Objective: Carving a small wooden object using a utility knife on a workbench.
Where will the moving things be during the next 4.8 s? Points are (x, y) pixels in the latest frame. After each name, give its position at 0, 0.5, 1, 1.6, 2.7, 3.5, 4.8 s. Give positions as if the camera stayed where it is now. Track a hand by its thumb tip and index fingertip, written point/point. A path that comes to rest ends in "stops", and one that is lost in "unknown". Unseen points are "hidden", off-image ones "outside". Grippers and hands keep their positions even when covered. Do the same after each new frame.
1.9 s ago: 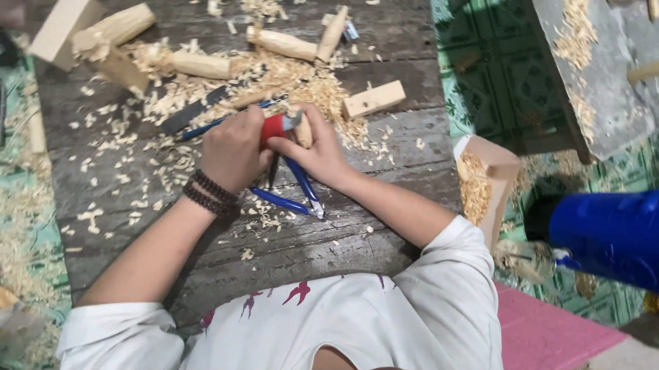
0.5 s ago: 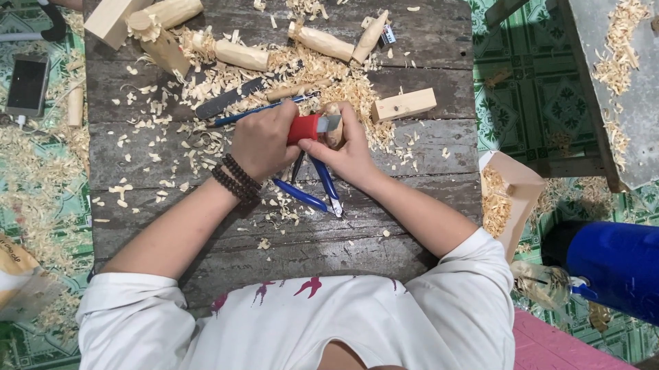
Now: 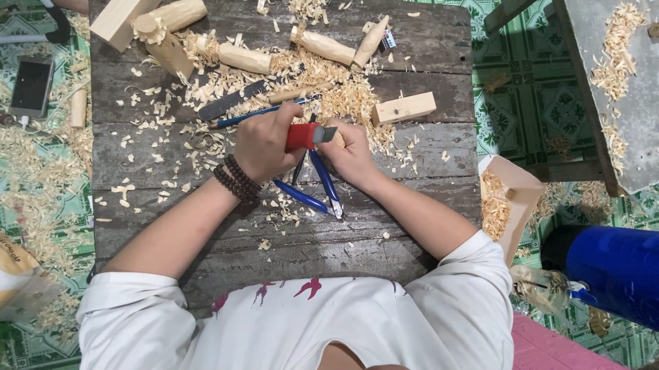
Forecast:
red utility knife: (304, 136) (314, 145) (313, 145) (308, 137) (312, 136) (317, 123) (308, 110)
small carved wooden piece: (333, 139) (330, 124) (328, 122) hidden (332, 124) (342, 117) (335, 119)
left hand: (309, 137)/(299, 115) (309, 144)/(305, 129) (309, 147)/(304, 128) (304, 137)/(301, 123) (318, 145)/(296, 119) (307, 131)/(298, 105) (286, 118)/(282, 105)
right hand: (312, 138)/(319, 149) (343, 111)/(316, 126) (325, 119)/(316, 118) (316, 144)/(306, 132) (300, 152)/(321, 101) (306, 135)/(329, 108) (312, 118)/(322, 115)

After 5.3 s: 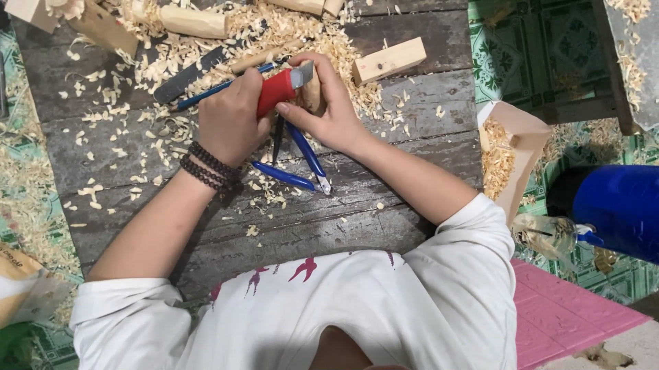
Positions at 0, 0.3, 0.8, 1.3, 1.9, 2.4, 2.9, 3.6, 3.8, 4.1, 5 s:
red utility knife: (279, 86) (290, 96) (291, 93) (292, 84) (290, 98) (289, 92) (285, 87) (291, 96) (293, 96) (291, 95) (285, 84)
left hand: (260, 104)/(255, 82) (273, 100)/(263, 92) (263, 92)/(259, 94) (275, 100)/(262, 88) (262, 89)/(254, 86) (262, 94)/(253, 87) (263, 77)/(248, 87) (271, 99)/(258, 90) (272, 100)/(259, 92) (267, 102)/(258, 86) (256, 87)/(249, 81)
right hand: (283, 108)/(290, 63) (280, 115)/(293, 65) (270, 112)/(294, 85) (274, 102)/(289, 88) (275, 116)/(292, 78) (275, 112)/(293, 74) (280, 102)/(291, 86) (279, 112)/(296, 50) (279, 111)/(293, 54) (279, 111)/(294, 59) (275, 100)/(292, 81)

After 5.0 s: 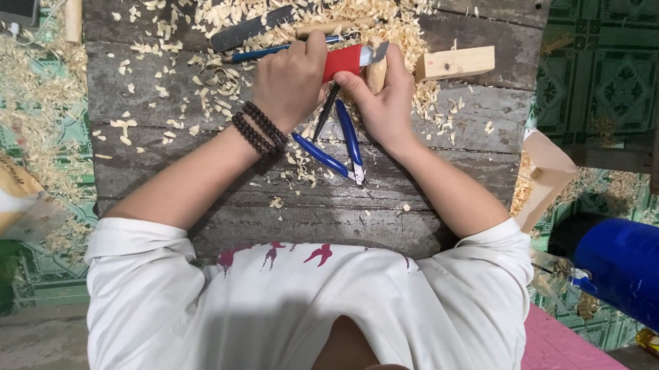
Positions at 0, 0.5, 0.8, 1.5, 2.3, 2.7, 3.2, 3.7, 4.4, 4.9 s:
left hand: (315, 56)/(311, 48) (322, 77)/(320, 46) (318, 66)/(311, 52) (316, 68)/(312, 51) (304, 59)/(308, 49) (317, 60)/(315, 43) (316, 75)/(316, 48) (318, 74)/(316, 50) (316, 65)/(314, 50) (318, 78)/(319, 50)
right hand: (338, 74)/(360, 58) (341, 84)/(375, 30) (339, 77)/(362, 55) (338, 76)/(362, 62) (336, 78)/(365, 46) (347, 77)/(366, 47) (347, 81)/(368, 44) (348, 79)/(366, 46) (339, 82)/(363, 51) (342, 87)/(374, 33)

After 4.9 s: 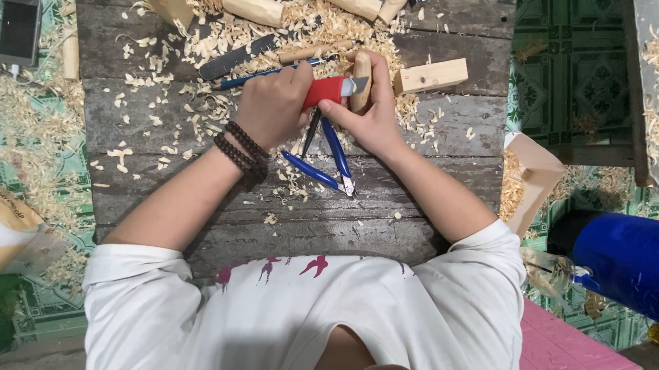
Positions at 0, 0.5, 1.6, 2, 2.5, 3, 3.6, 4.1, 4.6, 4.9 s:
red utility knife: (328, 89) (325, 76) (326, 82) (328, 85) (325, 85) (323, 81) (324, 80) (327, 90) (327, 84) (325, 72)
left hand: (303, 97)/(301, 71) (295, 85)/(295, 71) (293, 79)/(293, 75) (305, 93)/(299, 74) (292, 82)/(292, 71) (299, 85)/(299, 69) (300, 88)/(304, 66) (305, 94)/(300, 77) (293, 78)/(295, 71) (300, 83)/(297, 64)
right hand: (325, 104)/(349, 53) (325, 90)/(342, 73) (322, 99)/(351, 59) (327, 98)/(350, 54) (320, 103)/(342, 75) (328, 99)/(354, 70) (330, 98)/(342, 70) (324, 109)/(347, 57) (324, 101)/(345, 72) (328, 88)/(339, 73)

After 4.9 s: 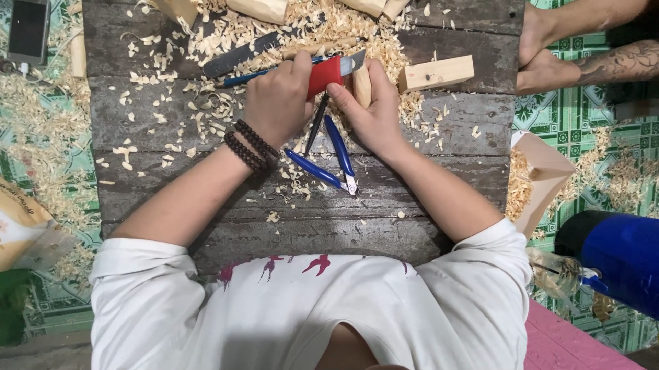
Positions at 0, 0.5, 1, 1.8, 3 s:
red utility knife: (327, 72) (326, 81) (321, 81) (319, 78) (327, 86)
left hand: (303, 83)/(300, 65) (303, 86)/(301, 70) (300, 99)/(301, 70) (307, 89)/(299, 79) (307, 99)/(301, 82)
right hand: (331, 87)/(342, 73) (328, 102)/(339, 70) (324, 105)/(340, 59) (328, 101)/(345, 61) (318, 99)/(348, 53)

